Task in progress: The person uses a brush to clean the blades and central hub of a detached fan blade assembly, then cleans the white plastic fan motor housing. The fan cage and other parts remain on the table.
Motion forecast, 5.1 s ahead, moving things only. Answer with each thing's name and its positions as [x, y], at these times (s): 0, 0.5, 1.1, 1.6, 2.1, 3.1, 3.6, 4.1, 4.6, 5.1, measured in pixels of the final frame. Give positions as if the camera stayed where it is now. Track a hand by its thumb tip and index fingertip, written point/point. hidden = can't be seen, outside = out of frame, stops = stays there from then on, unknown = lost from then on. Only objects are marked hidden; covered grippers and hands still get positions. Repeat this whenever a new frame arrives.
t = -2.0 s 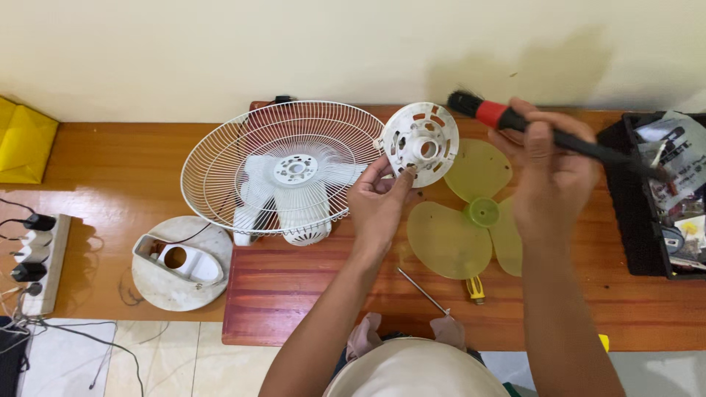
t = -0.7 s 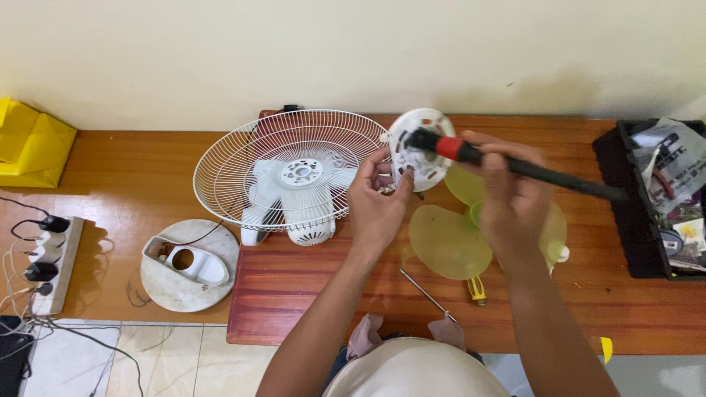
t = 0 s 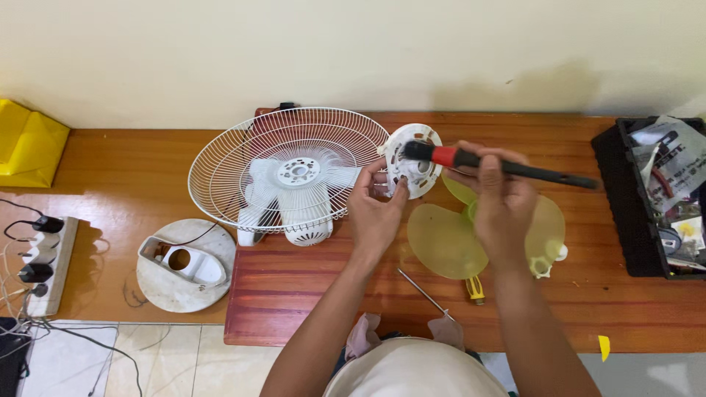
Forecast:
round white slotted motor cover: [411, 161] [407, 159] [410, 157] [391, 156] [387, 157] [393, 182] [393, 173] [390, 165] [399, 161] [402, 168]
black brush with red collar: [500, 167] [502, 157] [498, 161] [499, 176] [497, 181] [506, 190] [452, 207] [509, 195] [474, 209] [481, 196]
left hand: [404, 182]/[390, 159] [402, 180]/[387, 156] [404, 178]/[387, 157] [384, 178]/[367, 165] [384, 182]/[369, 171] [358, 169]/[420, 175] [355, 163]/[416, 171] [421, 196]/[376, 139] [413, 193]/[395, 137] [421, 200]/[401, 143]
right hand: [497, 158]/[488, 148] [490, 152]/[485, 140] [494, 156]/[486, 146] [478, 171]/[476, 162] [486, 176]/[481, 165] [489, 184]/[482, 175] [427, 206]/[422, 190] [480, 190]/[481, 175] [461, 202]/[451, 187] [458, 192]/[459, 180]

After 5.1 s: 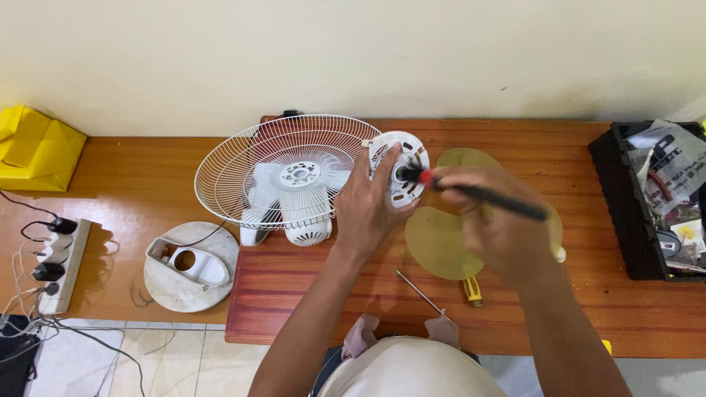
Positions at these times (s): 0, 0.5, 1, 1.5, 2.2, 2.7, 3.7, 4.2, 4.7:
round white slotted motor cover: [399, 169] [399, 169] [401, 175] [400, 167] [396, 172] [406, 173] [392, 162] [392, 158] [386, 157]
black brush with red collar: [472, 192] [491, 178] [485, 167] [529, 156] [458, 184] [474, 198] [500, 173] [487, 184] [486, 185]
left hand: [419, 200]/[397, 143] [418, 201]/[391, 144] [417, 205]/[392, 151] [425, 185]/[377, 149] [357, 161]/[416, 170] [359, 165]/[419, 168] [352, 161]/[405, 163] [361, 159]/[404, 158] [358, 163]/[388, 155]
right hand: [450, 189]/[450, 177] [459, 172]/[459, 160] [455, 161]/[455, 151] [504, 147]/[506, 136] [439, 183]/[443, 167] [440, 188]/[445, 175] [480, 167]/[483, 156] [457, 182]/[458, 170] [459, 184]/[458, 176]

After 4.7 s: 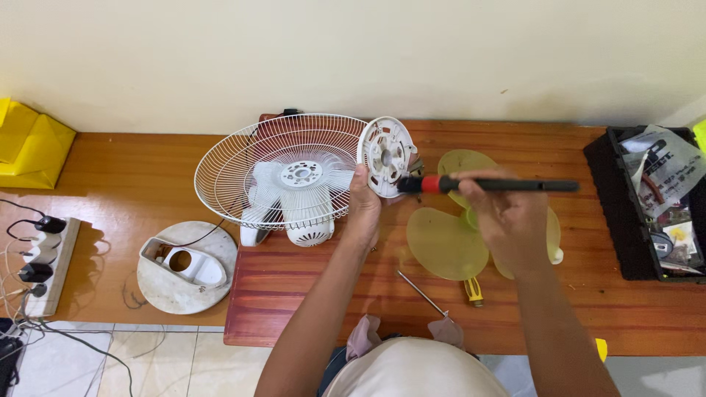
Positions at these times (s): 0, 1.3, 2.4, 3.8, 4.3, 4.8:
round white slotted motor cover: [386, 157] [409, 142] [419, 111] [423, 134] [411, 127] [408, 129]
black brush with red collar: [488, 185] [548, 147] [510, 146] [539, 123] [542, 134] [523, 146]
left hand: [359, 163]/[388, 155] [372, 142]/[415, 144] [415, 157]/[418, 105] [425, 148]/[415, 119] [384, 134]/[408, 128] [405, 152]/[401, 129]
right hand: [462, 184]/[460, 176] [539, 137]/[535, 135] [493, 135]/[497, 128] [542, 115]/[522, 117] [527, 124]/[519, 123] [509, 135]/[501, 131]

